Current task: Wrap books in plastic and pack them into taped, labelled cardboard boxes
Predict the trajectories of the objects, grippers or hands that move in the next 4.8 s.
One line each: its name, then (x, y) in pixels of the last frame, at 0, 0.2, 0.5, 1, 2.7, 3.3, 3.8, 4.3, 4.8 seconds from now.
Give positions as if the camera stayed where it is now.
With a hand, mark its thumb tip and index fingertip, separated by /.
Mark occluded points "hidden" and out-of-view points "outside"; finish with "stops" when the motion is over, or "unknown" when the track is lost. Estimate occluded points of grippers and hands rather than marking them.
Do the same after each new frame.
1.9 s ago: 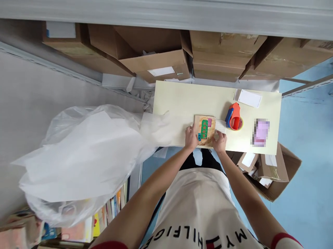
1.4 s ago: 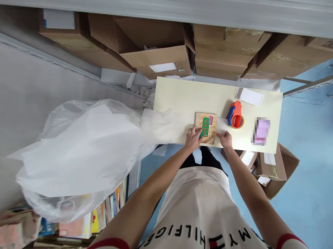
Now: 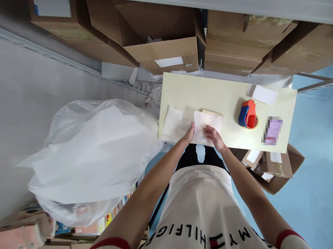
small book with colourful cover: (208, 127) (207, 126) (209, 126) (209, 127) (227, 127) (205, 124) (217, 122) (197, 118) (180, 99)
white plastic wrapping sheet: (193, 126) (191, 125) (189, 124) (193, 126) (210, 127) (202, 126) (217, 125) (197, 120) (181, 102)
right hand: (214, 129)/(205, 127) (209, 131)/(204, 129) (207, 135)/(207, 132) (215, 131)/(216, 129) (227, 137)/(232, 128) (210, 134)/(215, 127) (219, 130)/(224, 126) (203, 131)/(207, 126) (190, 117)/(195, 108)

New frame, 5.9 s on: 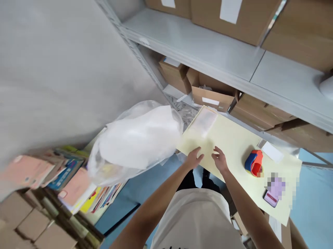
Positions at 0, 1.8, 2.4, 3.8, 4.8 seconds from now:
brown cardboard box with white labels: (29, 227) outside outside outside (234, 181)
left hand: (204, 154)/(203, 147) outside outside outside (188, 119)/(180, 112)
right hand: (212, 153)/(214, 147) (53, 244)/(62, 229) unknown

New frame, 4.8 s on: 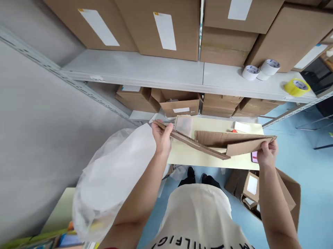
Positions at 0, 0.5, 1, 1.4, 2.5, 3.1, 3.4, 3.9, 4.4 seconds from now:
brown cardboard box with white labels: (216, 143) (208, 142) (210, 144) (216, 148) (212, 146) (216, 142) stops
left hand: (169, 123)/(160, 123) (169, 124)/(154, 125) (180, 129)/(150, 123) (195, 158)/(188, 145) (186, 142)/(187, 136) (197, 144)/(197, 142) (195, 155)/(193, 149) (189, 147)/(184, 139) (199, 148)/(191, 136)
right hand: (265, 142)/(264, 139) (252, 139)/(247, 140) (241, 135)/(238, 138) (239, 129)/(237, 132) (231, 127)/(232, 120) (241, 162)/(229, 151) (234, 158)/(231, 151) (232, 134)/(238, 122) (227, 147)/(229, 137)

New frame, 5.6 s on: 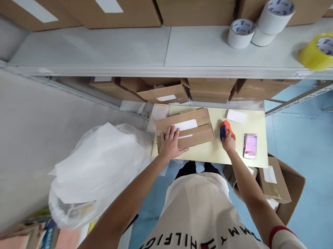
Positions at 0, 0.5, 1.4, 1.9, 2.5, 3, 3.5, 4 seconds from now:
brown cardboard box with white labels: (185, 130) (199, 147) (190, 150) (190, 150) (193, 150) (196, 149) (197, 146) (184, 140)
orange and blue tape dispenser: (226, 131) (223, 140) (204, 145) (207, 149) (210, 148) (213, 148) (241, 147) (223, 138)
left hand: (188, 148)/(179, 129) (197, 167)/(196, 139) (196, 135)/(196, 138) (168, 136)/(167, 139) (185, 152)/(180, 131) (185, 161)/(189, 129) (182, 158)/(185, 128) (184, 161)/(182, 132)
right hand: (222, 137)/(227, 130) (238, 140)/(234, 136) (213, 137)/(215, 139) (215, 142)/(218, 144) (216, 142)/(218, 144) (221, 140)/(222, 143) (246, 143)/(249, 148) (226, 133)/(231, 138)

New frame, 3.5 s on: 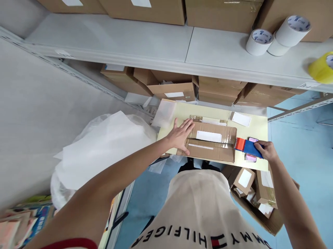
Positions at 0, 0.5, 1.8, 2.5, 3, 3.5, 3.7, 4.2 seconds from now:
brown cardboard box with white labels: (208, 140) (195, 134) (193, 131) (193, 133) (190, 136) (188, 136) (187, 136) (189, 132)
orange and blue tape dispenser: (248, 147) (232, 136) (235, 137) (231, 137) (242, 136) (230, 144) (230, 147) (230, 147)
left hand: (189, 153)/(194, 124) (190, 156)/(191, 128) (215, 153)/(223, 136) (217, 150)/(221, 137) (205, 145)/(199, 123) (170, 140)/(167, 129) (172, 155)/(163, 129) (173, 149)/(169, 127)
right hand: (252, 143)/(254, 149) (234, 132)/(238, 138) (235, 135)/(242, 140) (228, 134)/(233, 133) (244, 140)/(245, 141) (228, 150)/(232, 142) (211, 154)/(223, 135) (213, 150)/(215, 135)

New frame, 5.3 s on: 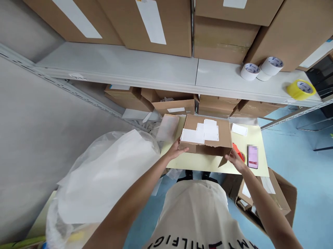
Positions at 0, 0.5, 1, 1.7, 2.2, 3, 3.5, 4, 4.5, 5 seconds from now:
small book with colourful cover: (168, 127) (168, 127) (168, 127) (168, 127) (168, 127) (169, 127) (166, 123) (186, 130) (207, 136) (209, 142)
white plastic wrapping sheet: (167, 129) (167, 129) (167, 129) (167, 129) (167, 129) (168, 128) (165, 125) (184, 131) (206, 137) (208, 142)
brown cardboard box with white labels: (206, 136) (207, 149) (203, 149) (209, 144) (212, 144) (212, 142) (214, 143) (212, 147) stops
left hand: (189, 145)/(186, 136) (195, 145)/(177, 125) (178, 134)/(175, 125) (190, 158)/(184, 138) (191, 156)/(186, 137) (161, 128)/(160, 128) (157, 129)/(154, 127) unknown
right hand: (225, 152)/(227, 141) (243, 154)/(231, 144) (242, 145)/(240, 137) (221, 161)/(227, 149) (222, 157)/(234, 143) (185, 160)/(180, 150) (185, 160)/(179, 150) (229, 155)/(243, 141) (231, 155)/(243, 145) (232, 155)/(242, 144)

